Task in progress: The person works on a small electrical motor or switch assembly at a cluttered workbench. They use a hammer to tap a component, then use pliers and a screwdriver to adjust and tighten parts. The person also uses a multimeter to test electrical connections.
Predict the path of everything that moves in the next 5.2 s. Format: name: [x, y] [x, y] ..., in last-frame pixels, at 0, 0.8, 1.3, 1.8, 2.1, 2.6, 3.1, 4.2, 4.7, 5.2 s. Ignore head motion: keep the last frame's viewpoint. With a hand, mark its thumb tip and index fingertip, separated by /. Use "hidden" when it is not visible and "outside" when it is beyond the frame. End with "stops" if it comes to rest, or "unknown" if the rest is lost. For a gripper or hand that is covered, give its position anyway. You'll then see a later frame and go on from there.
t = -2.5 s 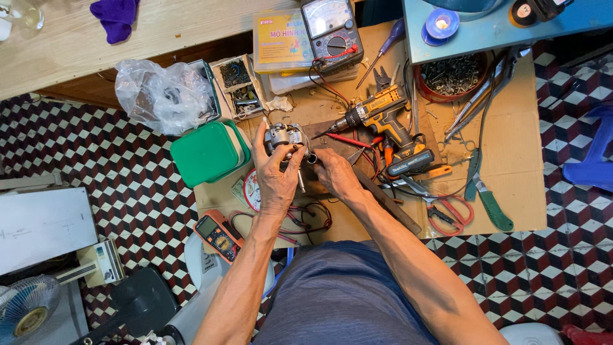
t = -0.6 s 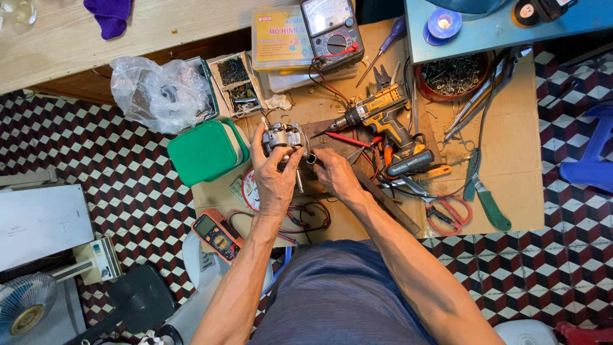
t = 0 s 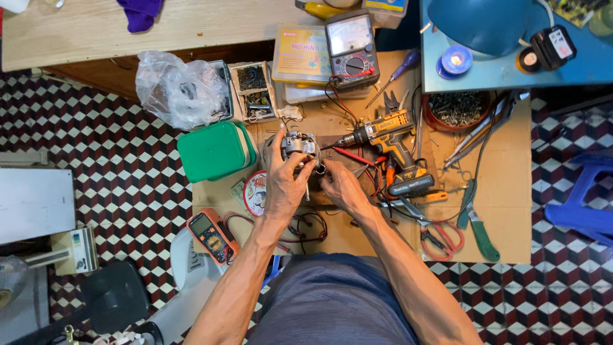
dark-handled hammer: [388, 221] [388, 221] [388, 221] [388, 221] [367, 194] [373, 186] [324, 184] [326, 186] stops
right hand: [322, 178]/[319, 165] [310, 167]/[307, 159] [306, 169]/[304, 162] [337, 166]/[334, 157] [373, 212]/[385, 199] [386, 215]/[395, 202] [344, 216]/[343, 175] [346, 215]/[344, 175] [348, 216]/[349, 176] [349, 218]/[349, 179]

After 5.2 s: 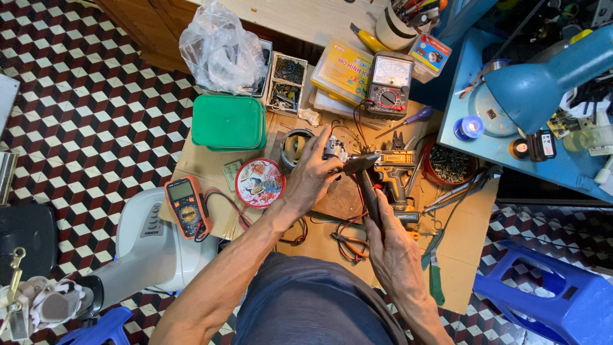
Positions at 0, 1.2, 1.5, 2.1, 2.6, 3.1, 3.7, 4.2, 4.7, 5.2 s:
dark-handled hammer: [368, 191] [368, 184] [362, 192] [368, 181] [359, 186] [353, 195] [357, 193] [364, 198] [367, 200] [361, 197]

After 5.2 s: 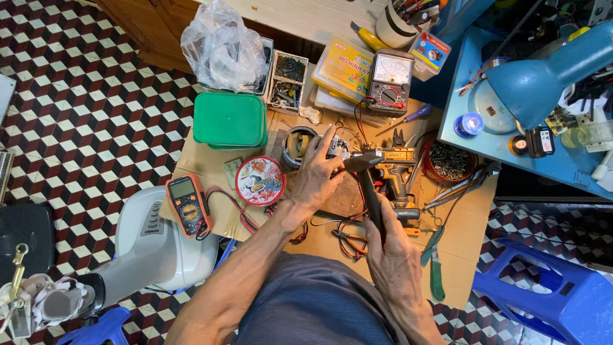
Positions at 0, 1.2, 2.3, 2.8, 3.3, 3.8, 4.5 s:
dark-handled hammer: [369, 189] [370, 191] [372, 193] [369, 193] [383, 184] [371, 182] [364, 183]
left hand: [342, 175]/[340, 164] [342, 175]/[346, 164] [342, 179]/[352, 160] [345, 180]/[351, 166] [345, 176]/[342, 167] [342, 174]/[338, 165] [340, 170]/[337, 157]
right hand: [368, 222]/[381, 192] [372, 221]/[381, 193] [371, 222]/[385, 191] [371, 226]/[382, 196] [381, 217]/[396, 184] [372, 217]/[381, 186] [366, 214]/[377, 181]

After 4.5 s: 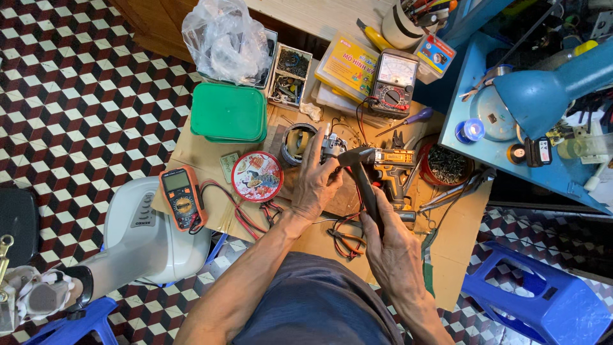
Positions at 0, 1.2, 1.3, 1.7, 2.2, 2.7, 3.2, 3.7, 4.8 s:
small metal electric motor: [332, 149] [333, 149] [333, 148] [332, 149] [329, 150] [328, 146] [325, 163] [331, 149] [327, 152]
dark-handled hammer: [365, 186] [363, 191] [372, 191] [371, 209] [353, 210] [352, 215] [352, 215] [368, 213] [378, 207]
left hand: [339, 169]/[338, 156] [340, 174]/[337, 165] [340, 173]/[338, 165] [337, 172]/[335, 162] [343, 167]/[336, 158] [335, 158]/[328, 150] [318, 150]/[300, 134] [323, 133]/[314, 137] [321, 142]/[319, 142]
right hand: [364, 218]/[378, 185] [365, 224]/[376, 194] [370, 222]/[383, 192] [371, 230]/[382, 209] [357, 220]/[363, 204] [343, 165]/[344, 148] [355, 200]/[358, 186] [369, 237]/[369, 233] [343, 220]/[349, 210]

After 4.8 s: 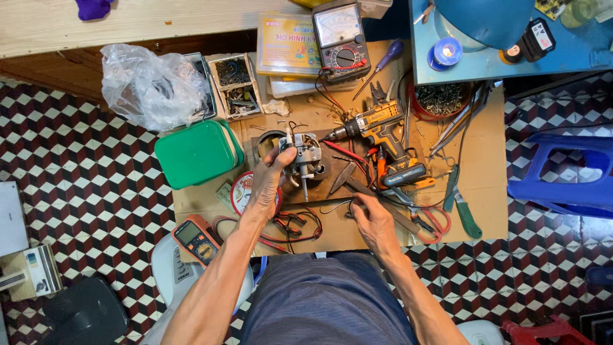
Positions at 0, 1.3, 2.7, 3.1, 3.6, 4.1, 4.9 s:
small metal electric motor: [303, 155] [269, 158] [267, 156] [269, 160] [272, 167] [264, 166] [281, 169]
left hand: [290, 153]/[293, 145] [248, 155]/[259, 149] [281, 162]/[248, 141] [280, 167]/[254, 143] [287, 176]/[259, 149] [278, 171]/[249, 151] [302, 181]/[266, 145]
right hand: [353, 205]/[356, 192] [317, 180]/[320, 171] [405, 208]/[406, 203] [377, 181]/[378, 179] [379, 169]/[384, 166] [372, 171]/[389, 165] [378, 173]/[395, 171]

